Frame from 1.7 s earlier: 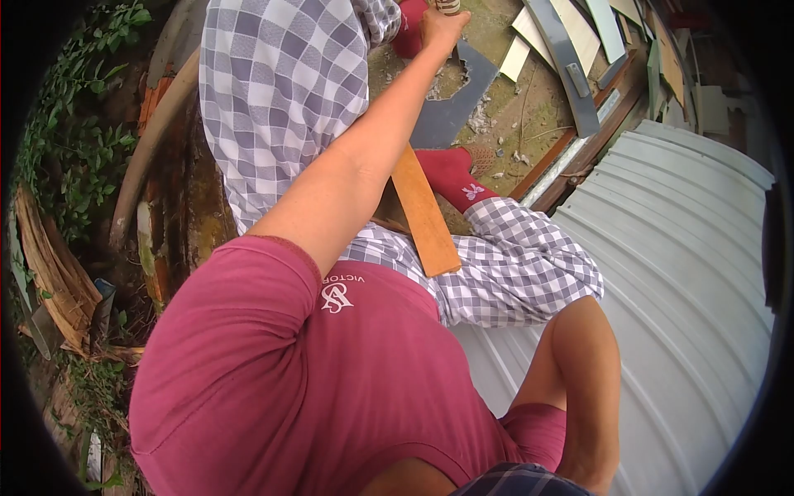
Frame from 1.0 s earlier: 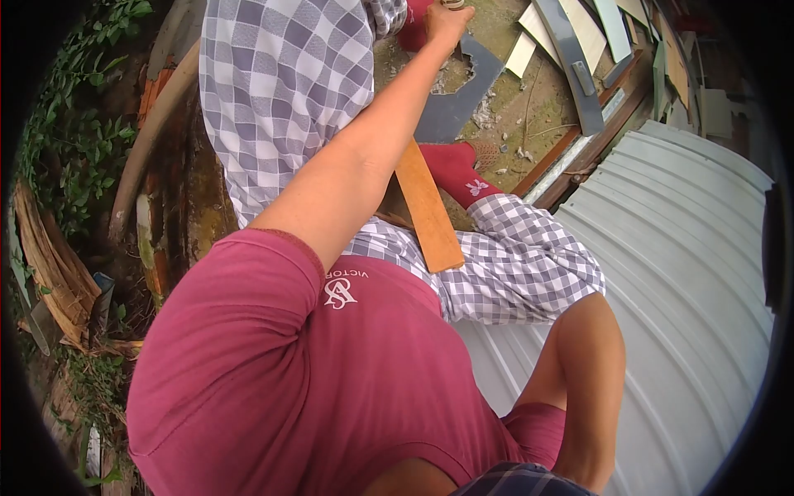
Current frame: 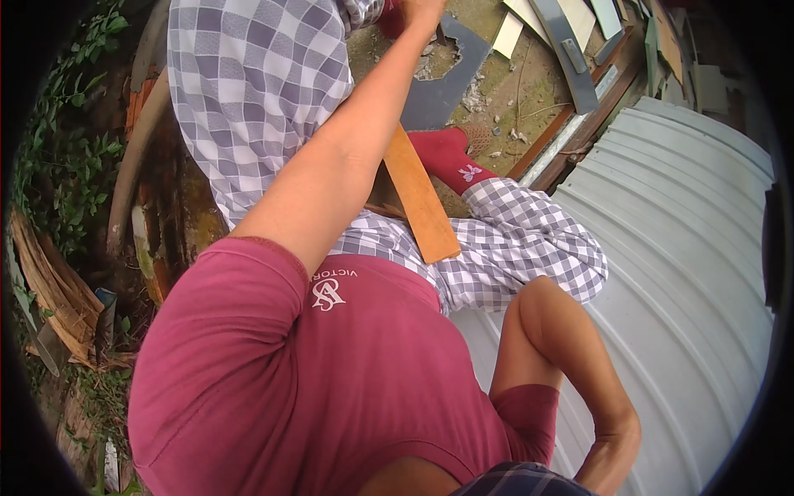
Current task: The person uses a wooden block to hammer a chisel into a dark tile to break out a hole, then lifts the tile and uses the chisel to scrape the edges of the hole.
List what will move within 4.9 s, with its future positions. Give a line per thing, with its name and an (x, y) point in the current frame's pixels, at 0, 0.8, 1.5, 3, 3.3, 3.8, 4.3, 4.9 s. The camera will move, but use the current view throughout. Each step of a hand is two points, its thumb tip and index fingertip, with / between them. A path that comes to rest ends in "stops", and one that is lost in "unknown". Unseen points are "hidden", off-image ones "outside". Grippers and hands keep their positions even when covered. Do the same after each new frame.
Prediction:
wooden block: (418, 196) (418, 196) (422, 193) (514, 131) (641, 31) outside outside (543, 132)
chisel with wooden handle: hidden outside outside outside outside outside (471, 0) outside
right hand: (560, 401)/(499, 399) (441, 111)/(429, 99) (419, 150)/(399, 161) (524, 135)/(512, 121) (625, 44)/(647, 37) outside outside (546, 124)/(557, 116)

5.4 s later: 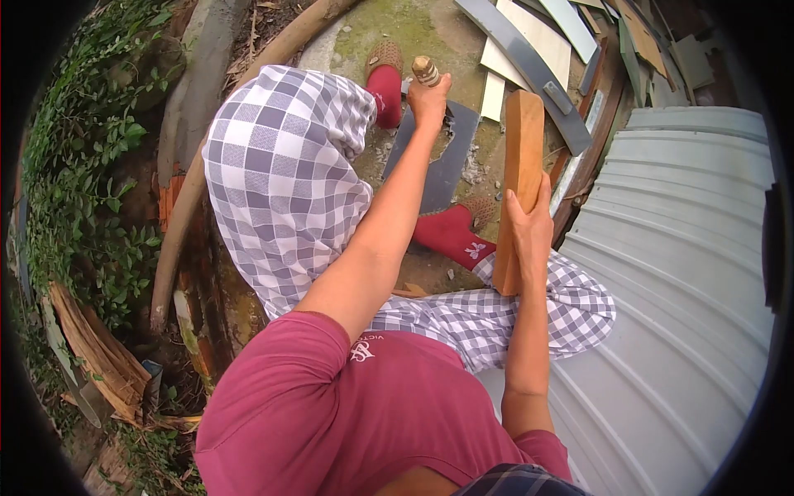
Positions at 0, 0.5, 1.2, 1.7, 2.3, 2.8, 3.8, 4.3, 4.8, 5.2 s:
wooden block: (521, 188) (472, 166) (477, 172) (481, 173) (481, 171) (569, 191) (556, 190) (531, 188) (560, 93) (440, 66)
chisel with wooden handle: (427, 76) (409, 79) (532, 125) (483, 263) (470, 176) (465, 87) (462, 87) (443, 82) stops
left hand: (448, 76)/(440, 79) (434, 76)/(431, 81) (531, 146)/(537, 134) (470, 261)/(524, 253) (471, 194)/(493, 171) (487, 96)/(477, 80) (483, 90)/(468, 82) (466, 83)/(451, 79) (454, 81)/(437, 80) (458, 82)/(437, 79)
right hand: (512, 193)/(539, 170) (463, 213)/(488, 167) (468, 210)/(494, 174) (474, 210)/(496, 177) (473, 209)/(502, 174) (566, 187)/(588, 176) (548, 188)/(573, 173) (526, 188)/(552, 166) (547, 80)/(586, 35) (468, 106)/(469, 57)

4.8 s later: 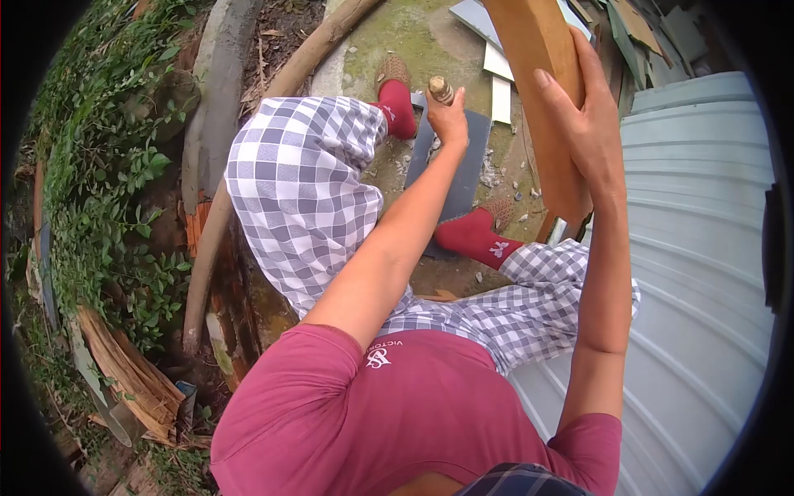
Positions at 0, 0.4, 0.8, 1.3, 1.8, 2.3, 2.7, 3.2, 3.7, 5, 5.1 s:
wooden block: (552, 87) (444, 76) outside (567, 56) (568, 136) (512, 151) (539, 160) (521, 36) (465, 91) (642, 227) (679, 256)
chisel with wooden handle: (443, 94) (448, 95) (454, 90) (454, 90) (451, 88) (451, 88) (451, 89) (455, 89) (468, 97) (403, 76) (399, 81)
left hand: (459, 89)/(444, 90) (463, 90)/(444, 89) (466, 88)/(450, 89) (467, 87)/(450, 88) (467, 86)/(449, 86) (466, 87)/(449, 88) (467, 88)/(449, 88) (469, 89)/(450, 90) (477, 86)/(466, 84) (422, 69)/(414, 74) (418, 74)/(408, 77)
right hand: (538, 77)/(567, 29) (475, 111)/(469, 64) (466, 15)/outside (616, 96)/(543, 66) (611, 202)/(533, 137) (545, 192)/(478, 154) (569, 216)/(513, 150) (539, 107)/(564, 50) (505, 136)/(512, 91) (635, 292)/(613, 263) (660, 329)/(638, 282)

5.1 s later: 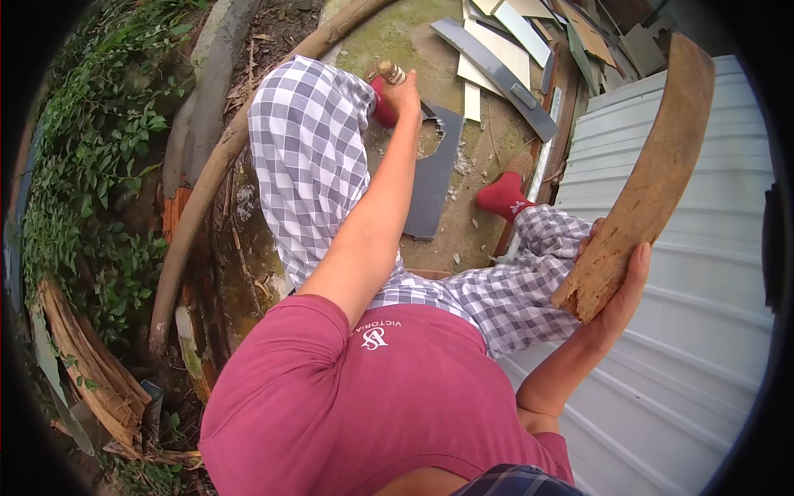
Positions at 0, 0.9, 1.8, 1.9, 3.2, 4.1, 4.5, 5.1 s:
wooden block: (649, 184) (549, 195) (512, 201) (509, 200) (528, 113) (507, 177) (516, 156) (484, 106)
chisel with wooden handle: (395, 76) (425, 88) (438, 91) (442, 90) (407, 84) (430, 88) (451, 92) (451, 91)
left hand: (412, 71)/(403, 73) (443, 85)/(436, 86) (456, 92)/(449, 93) (461, 94)/(449, 93) (424, 81)/(418, 85) (448, 86)/(442, 89) (465, 94)/(451, 90) (462, 92)/(451, 91)
right hand: (648, 243)/(619, 217) (550, 208)/(540, 202) (522, 201)/(503, 207) (519, 202)/(502, 206) (531, 138)/(533, 136) (512, 185)/(506, 185) (520, 171)/(518, 168) (489, 131)/(491, 125)

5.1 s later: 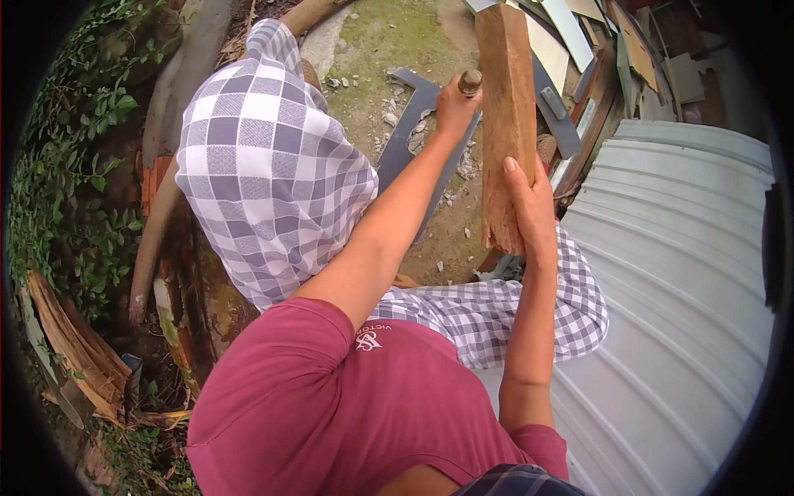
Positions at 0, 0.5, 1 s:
wooden block: (509, 126) (574, 155) (495, 140)
chisel with wooden handle: (469, 86) (449, 77) (460, 84)
right hand: (508, 162)/(510, 147) (568, 184)/(565, 170) (500, 162)/(500, 152)

